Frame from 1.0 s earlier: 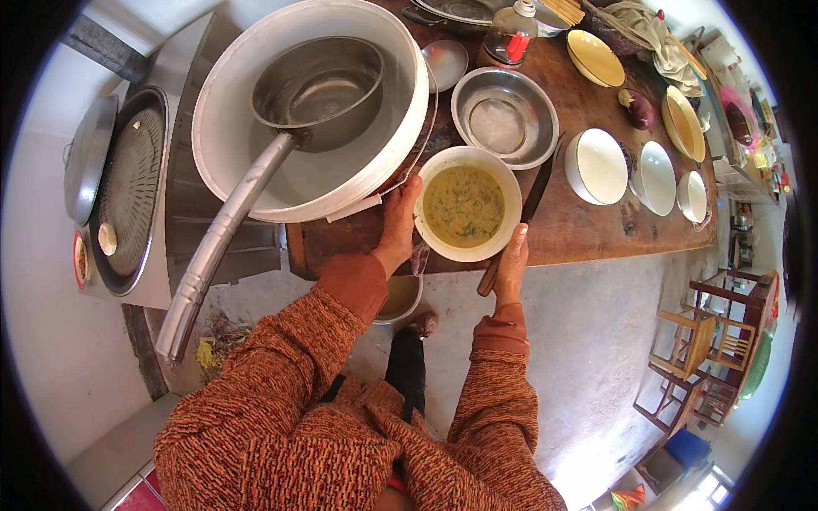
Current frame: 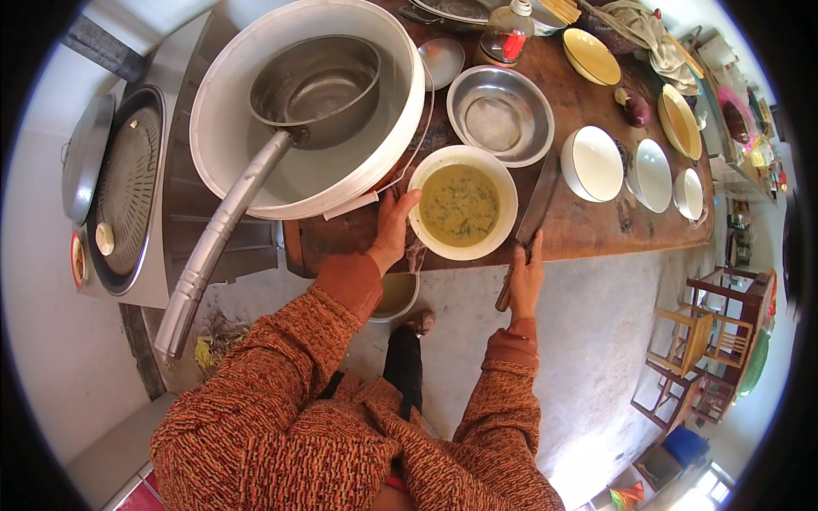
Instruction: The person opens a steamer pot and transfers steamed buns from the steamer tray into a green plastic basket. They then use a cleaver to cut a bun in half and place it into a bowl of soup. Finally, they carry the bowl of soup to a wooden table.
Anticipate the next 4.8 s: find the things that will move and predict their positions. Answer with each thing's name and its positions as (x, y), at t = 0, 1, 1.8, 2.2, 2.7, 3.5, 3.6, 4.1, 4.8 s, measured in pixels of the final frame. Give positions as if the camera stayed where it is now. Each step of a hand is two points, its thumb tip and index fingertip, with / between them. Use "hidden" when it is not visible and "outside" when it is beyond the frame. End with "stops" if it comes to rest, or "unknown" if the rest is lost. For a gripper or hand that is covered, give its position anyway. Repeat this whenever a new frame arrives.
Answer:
cleaver with wooden handle: (533, 215) (622, 260) (612, 67) (591, 53) (601, 84) stops
shallow steel bowl: (500, 116) (500, 116) (500, 116) (500, 116) (500, 116) (500, 116) (500, 116) (503, 113) (556, 85)
left hand: (415, 191)/(409, 177) (426, 191)/(425, 173) (399, 206)/(397, 189) (400, 210)/(395, 195) (409, 203)/(399, 188) (396, 209)/(398, 193) (395, 207)/(399, 193) (405, 208)/(399, 188) (411, 207)/(398, 191)
right hand: (518, 249)/(538, 231) (595, 329)/(621, 290) (594, 90)/(597, 87) (578, 75)/(589, 76) (567, 124)/(565, 118) (600, 117)/(597, 108) (572, 150)/(567, 142) (525, 156)/(515, 157) (545, 119)/(534, 113)

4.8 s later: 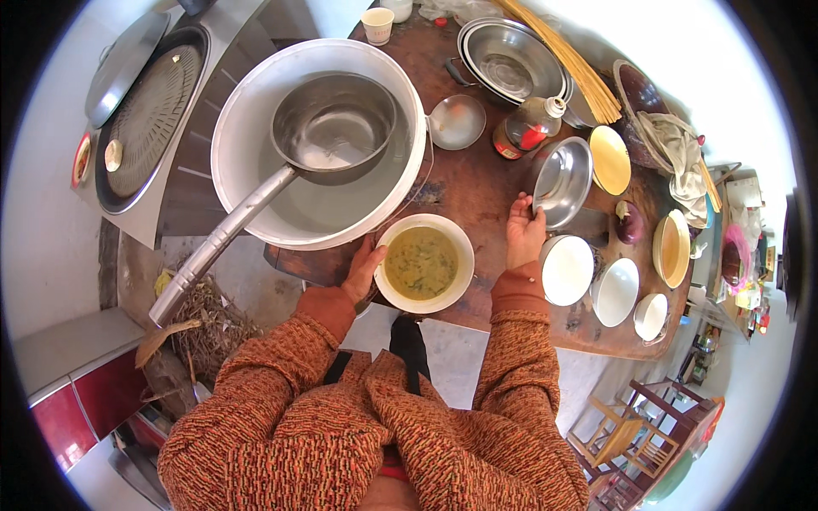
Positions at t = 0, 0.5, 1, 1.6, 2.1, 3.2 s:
white bowl of soup: (423, 263) (422, 263) (451, 234) (472, 199) stops
pinkish-brown rag: (412, 262) (412, 262) (412, 262) (412, 262) (399, 283) (323, 242)
left hand: (384, 247)/(380, 224) (384, 245)/(383, 224) (404, 217)/(412, 206) (420, 200)/(420, 190) (388, 276)/(395, 263) (252, 351)/(250, 341)
right hand: (539, 206)/(531, 196) (475, 280)/(456, 272) (495, 255)/(477, 242) (532, 221)/(504, 205) (443, 283)/(448, 258) (288, 281)/(283, 255)

